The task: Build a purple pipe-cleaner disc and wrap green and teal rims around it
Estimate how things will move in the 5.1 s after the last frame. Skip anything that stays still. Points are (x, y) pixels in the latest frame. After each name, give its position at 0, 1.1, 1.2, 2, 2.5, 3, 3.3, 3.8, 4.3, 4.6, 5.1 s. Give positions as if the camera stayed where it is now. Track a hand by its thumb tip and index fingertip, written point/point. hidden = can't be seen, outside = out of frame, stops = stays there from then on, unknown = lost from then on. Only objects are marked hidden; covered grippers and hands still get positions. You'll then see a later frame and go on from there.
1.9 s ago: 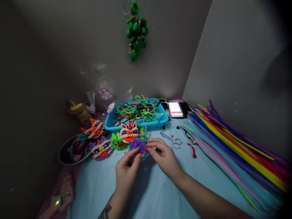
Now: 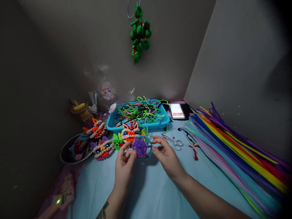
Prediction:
purple pipe-cleaner disc with teal rim: (141, 147) (146, 156) (142, 153) (139, 151) (137, 149) (136, 149) (136, 150) (137, 151) (136, 150) stops
clear plastic bag with white cards: (120, 103) (120, 103) (120, 103) (120, 103) (120, 103) (120, 103) (120, 103) (120, 103) (107, 98) (104, 98) (99, 92)
tangle of multicolored pipe-cleaner scraps: (141, 112) (141, 112) (138, 114) (140, 110) (142, 111) (138, 109) (132, 114) (89, 118) stops
left hand: (136, 151)/(131, 143) (139, 161)/(143, 150) (134, 156)/(140, 148) (132, 155)/(138, 146) (131, 155)/(136, 145) (130, 154)/(136, 145) (129, 155)/(136, 146) (131, 155)/(136, 146) (129, 155)/(137, 146) (129, 154)/(136, 146) (128, 152)/(136, 145)
right hand: (152, 147)/(150, 146) (141, 105)/(141, 106) (137, 104)/(137, 103) (144, 82)/(147, 82) (147, 87)/(147, 88) (146, 68)/(144, 71) (138, 99)/(137, 95) (119, 107)/(118, 109) (103, 80)/(106, 79) (99, 80)/(103, 81) (120, 96)/(120, 95)

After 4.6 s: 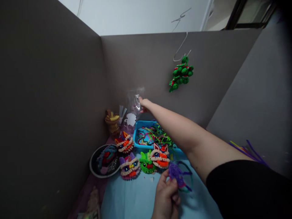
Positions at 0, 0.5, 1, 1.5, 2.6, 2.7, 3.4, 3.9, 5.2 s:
long lime-green pipe cleaner: hidden hidden hidden hidden hidden hidden hidden (153, 126) (165, 112)
tangle of multicolored pipe-cleaner scraps: (160, 136) (160, 136) (169, 133) (155, 128) (156, 131) (156, 131) (156, 131) (154, 131) (161, 133)
small pale pipe-cleaner scrap: hidden hidden hidden hidden (164, 118) (165, 116) (185, 122) hidden hidden
left hand: (177, 179)/(174, 171) (176, 177)/(172, 169) (176, 177)/(171, 170) (176, 177)/(170, 169) (171, 175)/(169, 168) (171, 175)/(169, 168) (174, 175)/(168, 166) (175, 176)/(170, 169) (175, 177)/(170, 168)
right hand: (137, 97)/(138, 98) (154, 114)/(152, 113) (176, 142)/(174, 138) (157, 138)/(155, 135) (165, 115)/(166, 113) (169, 112)/(170, 110) (184, 124)/(184, 124) (159, 126)/(159, 125) (168, 108)/(167, 107)

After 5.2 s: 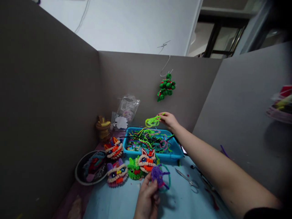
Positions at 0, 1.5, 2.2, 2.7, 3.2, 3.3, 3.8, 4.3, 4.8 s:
purple pipe-cleaner disc with teal rim: (159, 176) (169, 186) (171, 192) (169, 188) (160, 172) (161, 171) (165, 176) (182, 191) (184, 207)
long lime-green pipe cleaner: (154, 120) (171, 167) (197, 202) (160, 130) (166, 176) (165, 177) (174, 187) (187, 188) (192, 183)
short light-green pipe cleaner: (150, 124) (167, 186) (168, 177) hidden hidden hidden hidden hidden hidden
left hand: (158, 179)/(156, 173) (164, 183)/(151, 164) (169, 186)/(165, 179) (166, 184)/(161, 172) (165, 182)/(164, 180) (165, 182)/(165, 184) (166, 182)/(167, 185) (178, 193)/(175, 208) (179, 196)/(172, 209)
right hand: (157, 116)/(156, 115) (177, 159)/(177, 158) (185, 174)/(184, 174) (167, 128)/(167, 129) (175, 168)/(174, 169) (176, 173)/(174, 173) (179, 193)/(178, 177) (201, 173)/(199, 169) (213, 168)/(208, 166)

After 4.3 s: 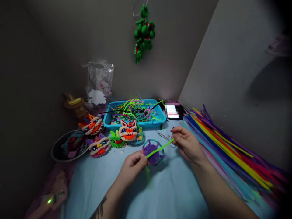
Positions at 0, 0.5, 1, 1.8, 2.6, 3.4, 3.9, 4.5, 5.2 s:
purple pipe-cleaner disc with teal rim: (153, 153) (154, 165) (138, 146) (146, 154) (148, 151) (147, 146) stops
long lime-green pipe cleaner: (159, 150) (165, 144) (156, 139) (156, 147) (165, 188) (151, 163) (156, 153) (154, 153) (159, 142)
left hand: (148, 156)/(147, 166) (149, 158)/(144, 168) (134, 145)/(133, 153) (144, 150)/(141, 161) (148, 153)/(146, 162) (147, 155)/(142, 150) (147, 154)/(142, 150) (147, 155)/(144, 153) (148, 157)/(145, 158)
right hand: (173, 134)/(173, 131) (187, 127)/(184, 126) (184, 132)/(179, 132) (166, 144)/(157, 136) (153, 156)/(146, 153) (160, 151)/(156, 153) (159, 151)/(156, 153) (157, 154)/(154, 154) (156, 158)/(152, 159)

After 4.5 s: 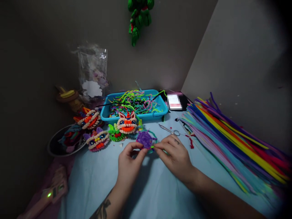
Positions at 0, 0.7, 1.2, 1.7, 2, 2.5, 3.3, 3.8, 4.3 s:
long lime-green pipe cleaner: (154, 147) (159, 135) (159, 136) (167, 143) (160, 135) (166, 183) (159, 204) (163, 189) (154, 159)
left hand: (147, 149)/(143, 147) (147, 151)/(145, 153) (147, 151)/(144, 153) (145, 152)/(144, 153) (145, 152)/(145, 153) (146, 152)/(140, 153) stops
right hand: (157, 148)/(154, 148) (155, 152)/(152, 153) (154, 151)/(150, 152) (156, 150)/(156, 156) (153, 151)/(153, 152) (151, 149)/(147, 148) (154, 149)/(153, 151) (154, 149)/(153, 150) (150, 160)/(150, 150)

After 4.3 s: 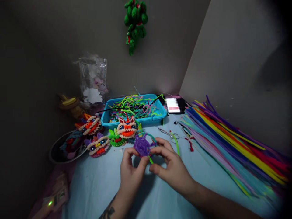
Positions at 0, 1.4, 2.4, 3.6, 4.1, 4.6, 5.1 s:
long lime-green pipe cleaner: (153, 163) (162, 151) (161, 152) (160, 160) (160, 161) (153, 158) (149, 152)
left hand: (144, 156)/(138, 157) (145, 154)/(141, 151) (147, 152)/(136, 140) (151, 158)/(140, 142) (151, 157)/(140, 142) (141, 150)/(134, 140) (140, 149)/(133, 140)
right hand: (150, 164)/(150, 154) (154, 151)/(153, 153) (153, 148)/(154, 152) unknown

